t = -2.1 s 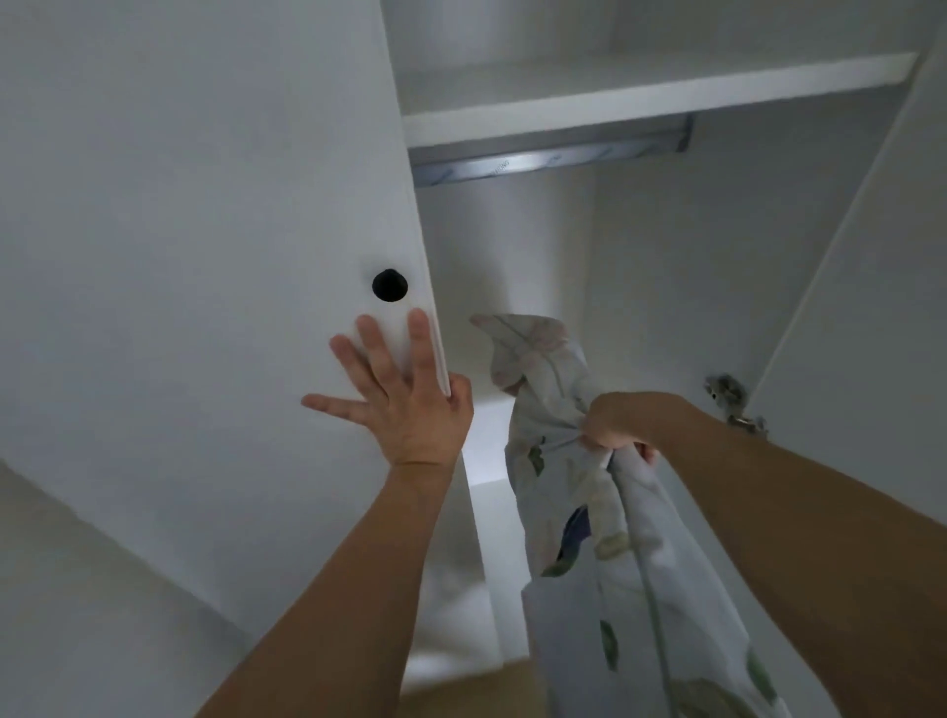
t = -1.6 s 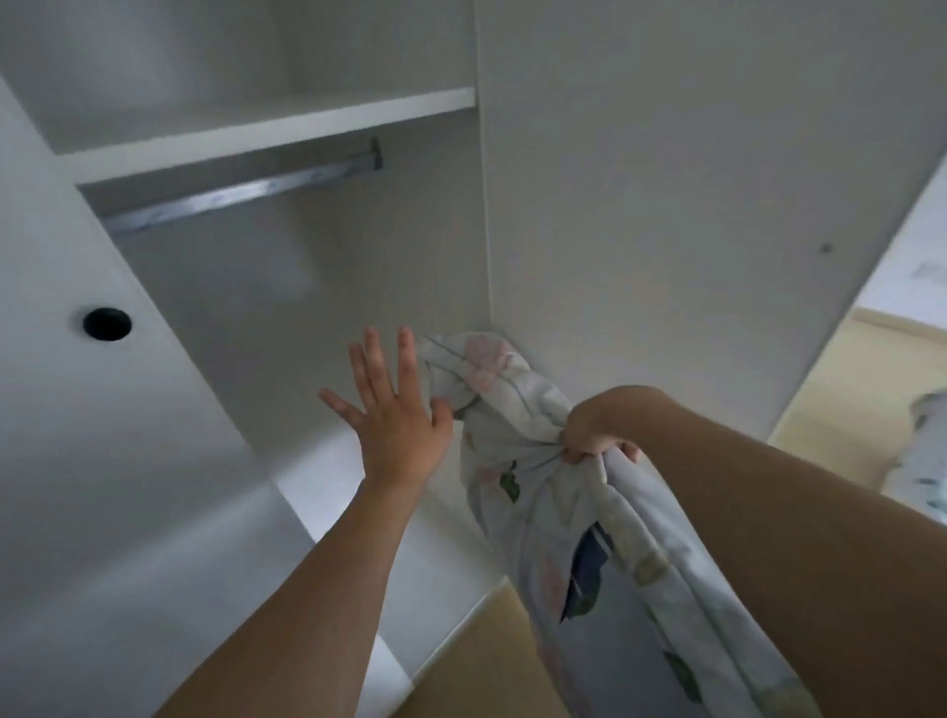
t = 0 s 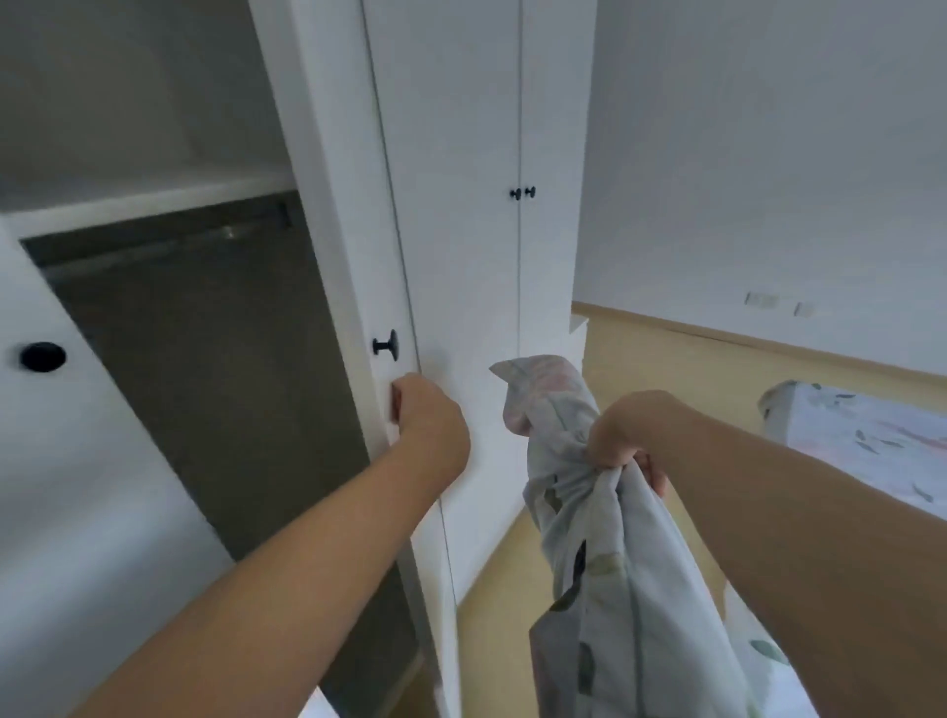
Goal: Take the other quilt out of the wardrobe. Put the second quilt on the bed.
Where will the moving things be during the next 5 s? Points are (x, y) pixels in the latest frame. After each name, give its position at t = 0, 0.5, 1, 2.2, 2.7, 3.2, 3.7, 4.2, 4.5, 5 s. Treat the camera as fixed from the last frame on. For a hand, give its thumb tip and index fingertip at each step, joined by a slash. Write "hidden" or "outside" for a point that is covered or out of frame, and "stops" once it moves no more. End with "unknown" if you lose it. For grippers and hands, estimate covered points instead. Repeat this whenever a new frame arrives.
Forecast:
floral quilt bundle: hidden (450, 558) (485, 547) (780, 383) (754, 318) (743, 237) (761, 211) (775, 189) (802, 192) (872, 184)

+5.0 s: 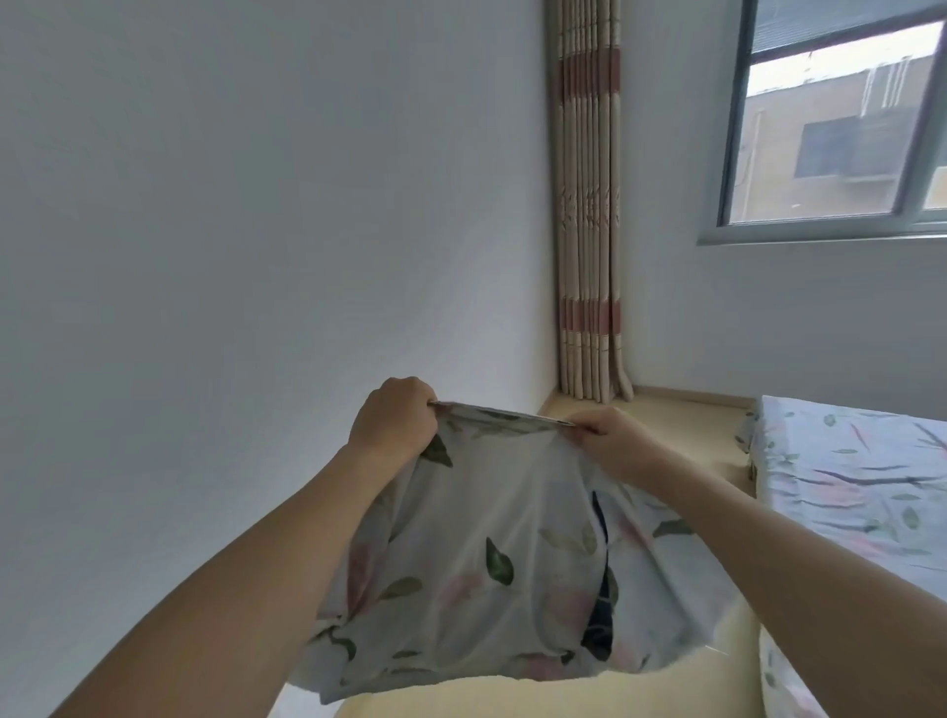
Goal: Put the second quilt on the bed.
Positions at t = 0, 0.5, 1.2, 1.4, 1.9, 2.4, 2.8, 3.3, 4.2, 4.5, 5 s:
floral quilt bundle: (511, 548) (508, 399) (592, 302) (602, 296) (637, 272) (688, 250) (710, 246) (731, 239) (811, 238) (858, 231) outside
left hand: (411, 409)/(414, 427) (470, 316)/(478, 324) (567, 261)/(567, 266) (584, 257)/(586, 262) (632, 237)/(634, 242) (680, 223)/(681, 228) (716, 219)/(715, 222) (755, 211)/(755, 214) (853, 206)/(847, 209) (901, 200)/(893, 203) outside
right hand: (569, 431)/(559, 450) (559, 325)/(559, 337) (622, 266)/(624, 265) (629, 261)/(632, 259) (669, 248)/(669, 245) (718, 230)/(717, 230) (745, 225)/(742, 224) (762, 217)/(764, 218) (854, 215)/(852, 217) (898, 207)/(894, 211) outside

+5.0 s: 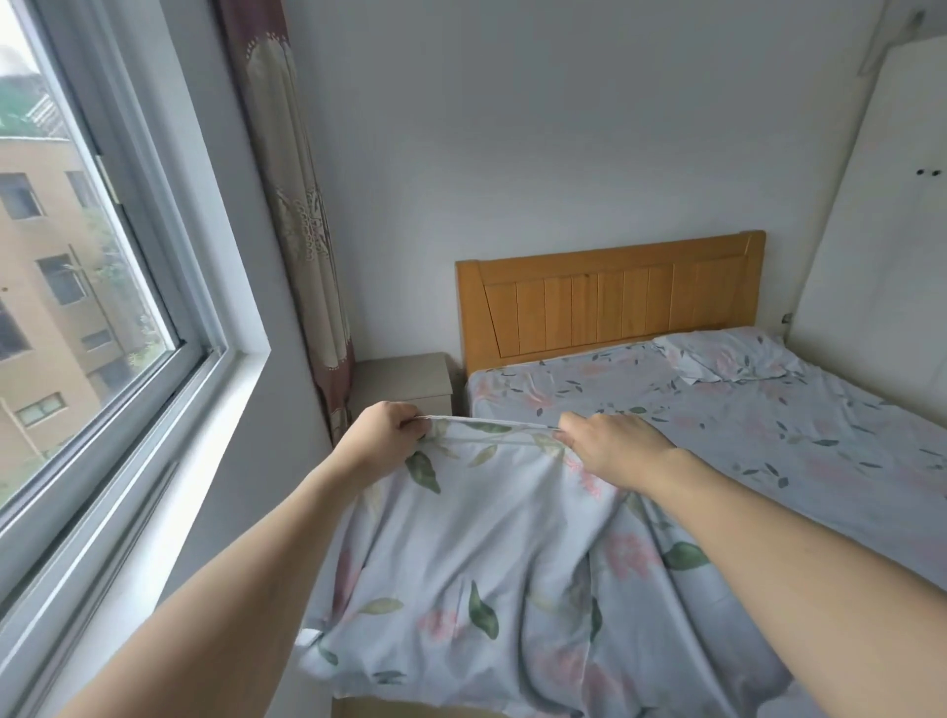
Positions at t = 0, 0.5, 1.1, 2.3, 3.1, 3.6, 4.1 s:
floral quilt bundle: (533, 570) (465, 408) (466, 341) (528, 319) (536, 357) (535, 383) (534, 382)
left hand: (418, 425)/(412, 443) (412, 336)/(407, 347) (435, 291)/(433, 298) (524, 298)/(517, 294) (534, 369)/(547, 366) (533, 415)/(552, 406) (533, 421)/(555, 411)
right hand: (560, 430)/(581, 436) (499, 342)/(513, 346) (487, 302)/(504, 304) (585, 310)/(582, 314) (591, 361)/(588, 364) (586, 408)/(588, 402) (582, 415)/(579, 402)

